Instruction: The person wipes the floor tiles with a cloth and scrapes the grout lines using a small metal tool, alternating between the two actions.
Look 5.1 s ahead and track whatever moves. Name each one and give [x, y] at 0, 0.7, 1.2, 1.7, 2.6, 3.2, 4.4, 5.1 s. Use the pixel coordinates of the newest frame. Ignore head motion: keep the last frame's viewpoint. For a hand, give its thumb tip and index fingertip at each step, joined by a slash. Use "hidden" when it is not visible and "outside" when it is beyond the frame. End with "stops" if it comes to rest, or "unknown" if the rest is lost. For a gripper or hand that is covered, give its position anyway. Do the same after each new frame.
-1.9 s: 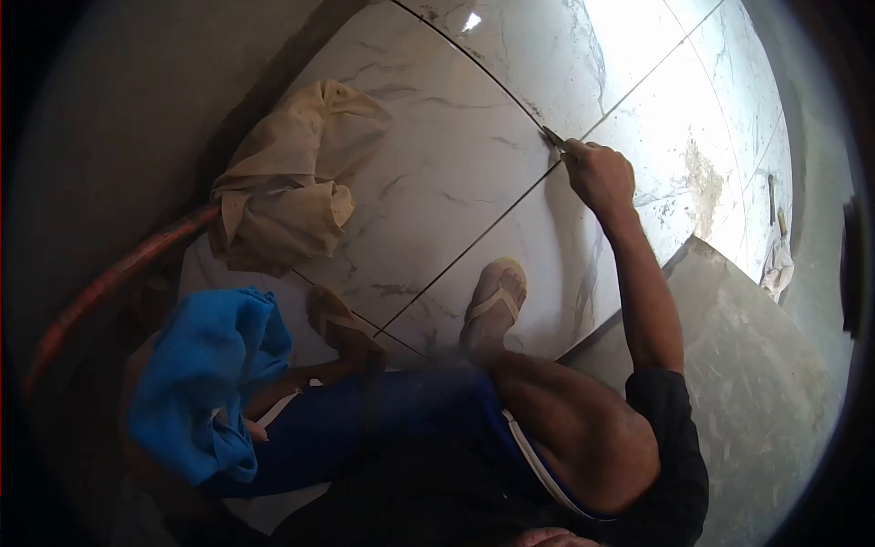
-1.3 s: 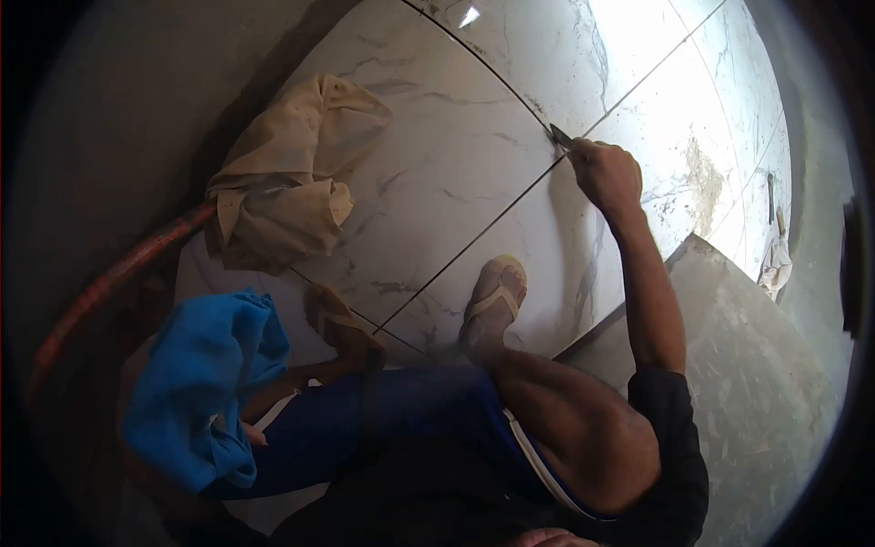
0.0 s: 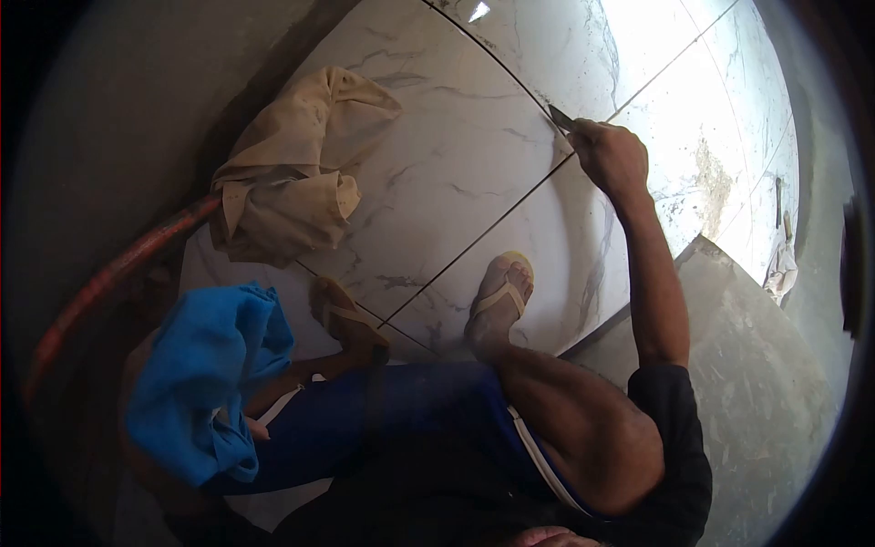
blue cloth: hidden hidden hidden hidden hidden [220, 393] [210, 388] [535, 19]
small metal scraper: [565, 122] [580, 136] [568, 117] [574, 140] [521, 80] outside [590, 129] [644, 176]
right hand: [576, 136]/[578, 134] [580, 144]/[588, 142] [573, 132]/[581, 130] [583, 160]/[584, 146] [531, 99]/[531, 86] outside [597, 152]/[598, 137] [642, 195]/[643, 185]

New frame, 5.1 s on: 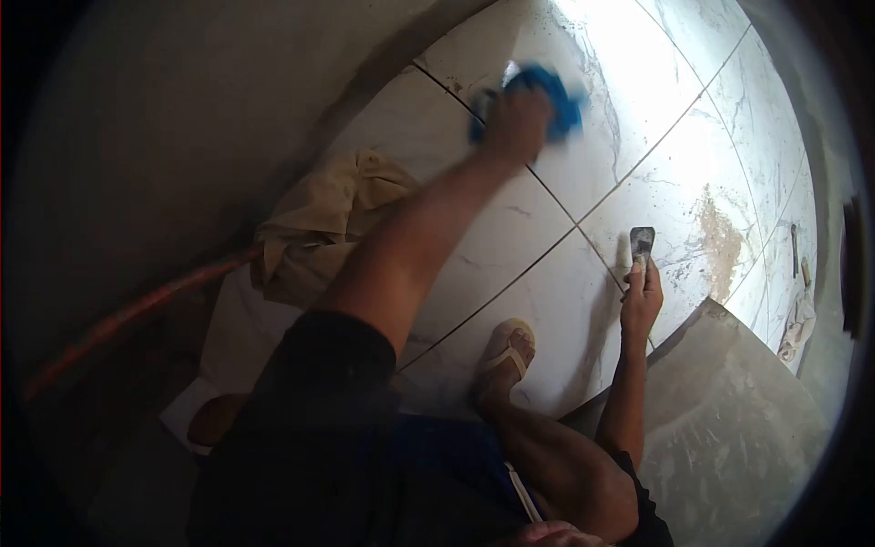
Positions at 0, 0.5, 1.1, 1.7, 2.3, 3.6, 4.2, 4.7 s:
blue cloth: [536, 101] [442, 129] [523, 138] [535, 66] [466, 171] stops
small metal scraper: [641, 246] [611, 218] [609, 221] [630, 218] [531, 285] [634, 179] [592, 226] [623, 189]
left hand: [545, 137]/[548, 122] [471, 146]/[446, 114] [538, 171]/[535, 138] [532, 92]/[536, 67] [482, 238]/[465, 161] [477, 243]/[462, 162] unknown
right hand: [637, 265]/[641, 254] [610, 239]/[615, 225] [608, 245]/[613, 231] [625, 243]/[631, 229] [556, 292]/[549, 283] [650, 184]/[643, 179] [627, 206]/[619, 203] [641, 188]/[631, 181]

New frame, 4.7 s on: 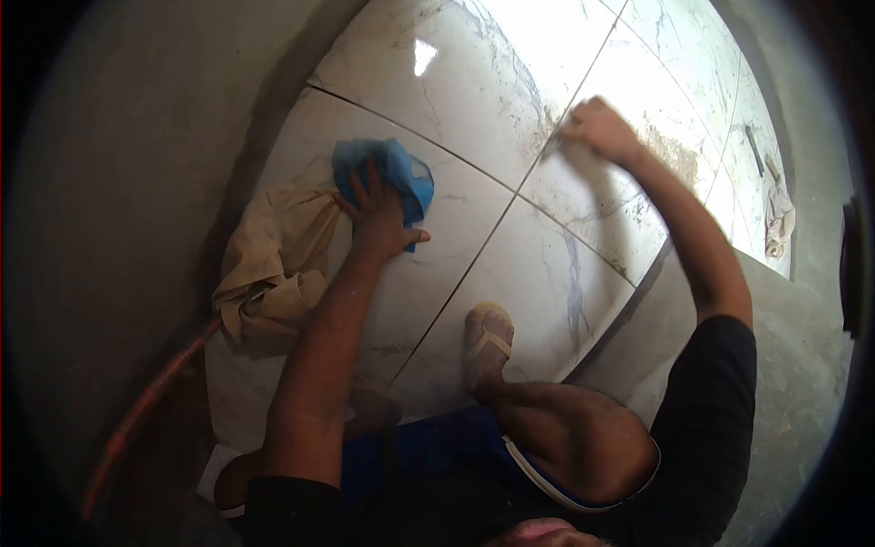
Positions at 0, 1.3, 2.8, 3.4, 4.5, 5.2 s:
blue cloth: [388, 178] [389, 177] [390, 177] [388, 179] [386, 178] [501, 185]
small metal scraper: [555, 142] [540, 166] [475, 164] [448, 161] [454, 152] [599, 191]
left hand: [423, 238]/[381, 166] [423, 241]/[384, 166] [421, 239]/[386, 171] [422, 238]/[385, 162] [423, 239]/[383, 164] [518, 216]/[510, 185]
right hand: [574, 135]/[562, 132] [553, 160]/[549, 157] [489, 179]/[500, 176] [479, 177]/[478, 167] [475, 168]/[483, 167] [601, 212]/[602, 205]

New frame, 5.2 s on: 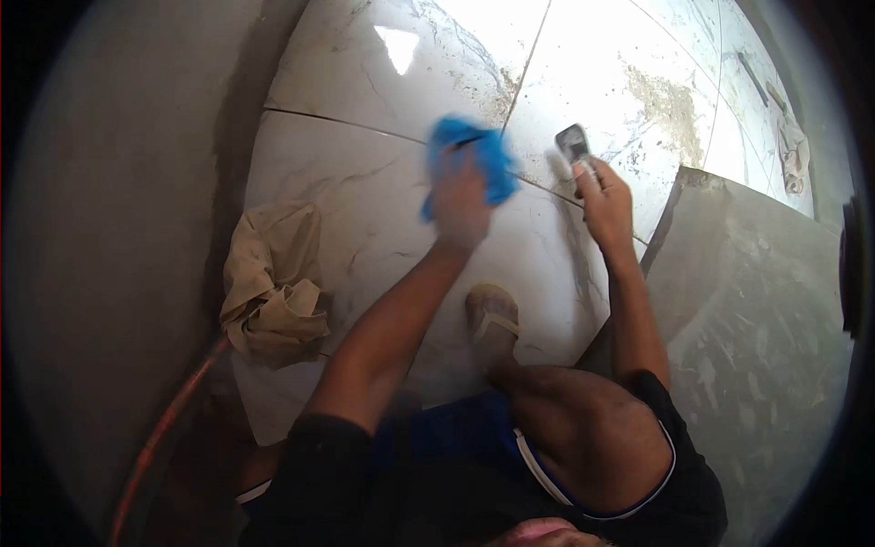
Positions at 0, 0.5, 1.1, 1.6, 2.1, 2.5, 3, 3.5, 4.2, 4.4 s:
blue cloth: [470, 161] [380, 147] [456, 202] [579, 88] [622, 132] [637, 83] [634, 71] [547, 29] stops
small metal scraper: [574, 146] [530, 166] [664, 101] [773, 338] [713, 457] [722, 447] [712, 364] [643, 250] stops
left hand: [496, 190]/[480, 160] [385, 177]/[376, 145] [440, 235]/[461, 219] [557, 114]/[567, 107] [598, 152]/[612, 147] [627, 133]/[646, 121] [627, 99]/[639, 82] [543, 65]/[562, 34] [556, 77]/[567, 36] [555, 77]/[568, 36]
right hand: [579, 170]/[582, 161] [545, 172]/[539, 162] [663, 129]/[658, 115] [757, 351]/[758, 339] [708, 461]/[714, 451] [717, 451]/[717, 444] [706, 390]/[702, 382] [638, 247]/[628, 252] [632, 246]/[620, 250] [634, 243]/[624, 245]

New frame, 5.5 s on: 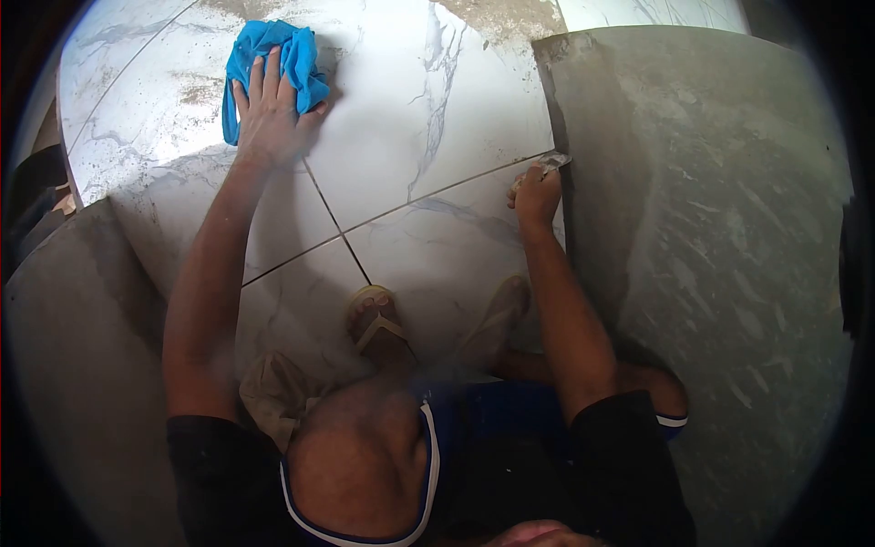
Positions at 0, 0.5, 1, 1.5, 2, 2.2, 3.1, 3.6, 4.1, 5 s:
blue cloth: [273, 71] [275, 71] [275, 71] [275, 72] [275, 72] [276, 72] [276, 72] [274, 71] [390, 101] [468, 213]
small metal scraper: [550, 165] [542, 172] [515, 182] [469, 198] [543, 168] [435, 210] [551, 159] [548, 164] [561, 205] [560, 205]
right hand: [535, 162]/[529, 170] [529, 175]/[521, 187] [505, 189]/[500, 199] [475, 201]/[478, 220] [541, 160]/[534, 168] [451, 224]/[453, 225] [529, 164]/[520, 179] [536, 167]/[528, 178] [547, 212]/[536, 221] [555, 219]/[540, 218]

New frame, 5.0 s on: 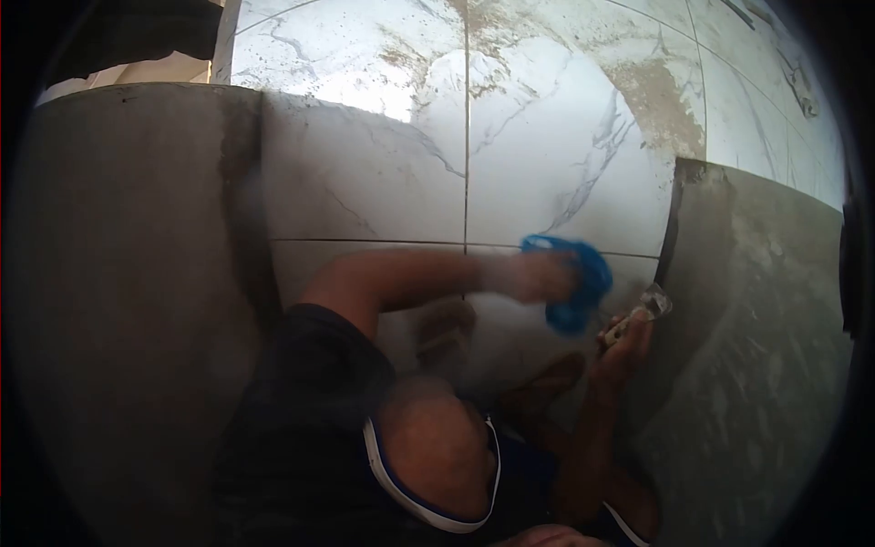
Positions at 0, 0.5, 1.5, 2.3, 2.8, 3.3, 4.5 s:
blue cloth: [574, 280] [458, 259] [321, 130] [291, 256] [258, 75] [278, 63] [284, 103]
small metal scraper: [652, 304] [610, 285] [492, 282] [504, 265] [470, 296] [454, 281] [486, 224]
left hand: [556, 283]/[568, 279] [445, 263]/[466, 256] [344, 145]/[319, 132] [293, 245]/[272, 255] [273, 88]/[261, 93] [294, 64]/[283, 68] [297, 109]/[274, 108]
right hand: [645, 313]/[632, 308] [596, 298]/[584, 301] [504, 301]/[507, 287] [513, 288]/[517, 272] [482, 320]/[486, 300] [473, 307]/[474, 287] [522, 226]/[511, 213]

